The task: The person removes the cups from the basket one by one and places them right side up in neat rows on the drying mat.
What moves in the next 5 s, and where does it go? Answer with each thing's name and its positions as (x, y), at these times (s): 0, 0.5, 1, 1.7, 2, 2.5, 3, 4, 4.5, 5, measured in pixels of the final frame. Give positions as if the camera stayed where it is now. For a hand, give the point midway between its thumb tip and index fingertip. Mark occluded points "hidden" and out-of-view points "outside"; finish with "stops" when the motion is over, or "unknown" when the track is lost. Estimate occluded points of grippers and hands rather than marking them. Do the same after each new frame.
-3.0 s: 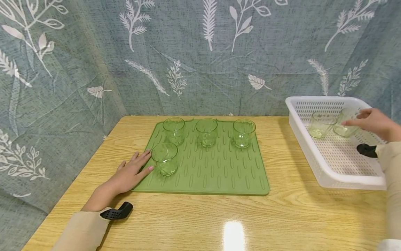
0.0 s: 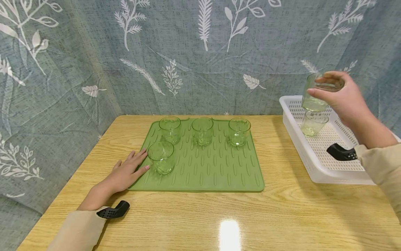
green glass cup: (318, 93) (299, 101) (278, 113) (253, 129) (241, 137) (221, 146) (209, 152) (201, 158) stops
right hand: (302, 83) (284, 93) (263, 106) (238, 124) (226, 132) (207, 141) (195, 148) (190, 154) stops

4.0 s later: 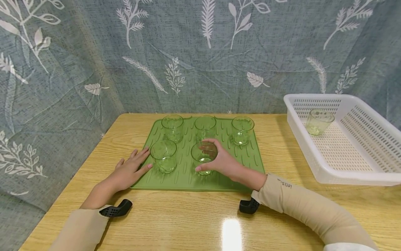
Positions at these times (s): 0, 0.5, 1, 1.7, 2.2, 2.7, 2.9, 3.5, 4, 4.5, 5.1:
right hand: (192, 153) (191, 152) (191, 151) (204, 145) (223, 132) (247, 114) (256, 107) (282, 88) (302, 82) (314, 92) (313, 109)

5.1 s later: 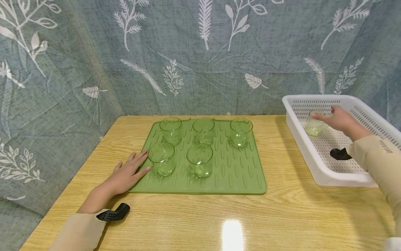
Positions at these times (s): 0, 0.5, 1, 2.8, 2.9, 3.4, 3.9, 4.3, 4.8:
green glass cup: (317, 123) (317, 122) (318, 120) (328, 101) (327, 100) (314, 103) (295, 110) (280, 120) (260, 132)
right hand: (312, 110) (307, 120) (308, 117) (320, 93) (319, 92) (302, 93) (281, 100) (265, 112) (246, 126)

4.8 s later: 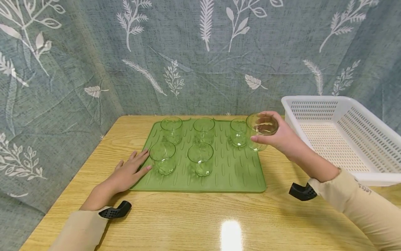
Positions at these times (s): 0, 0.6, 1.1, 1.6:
green glass cup: (260, 131) (247, 148) (245, 157) (245, 158)
right hand: (246, 126) (233, 143) (230, 152) (231, 154)

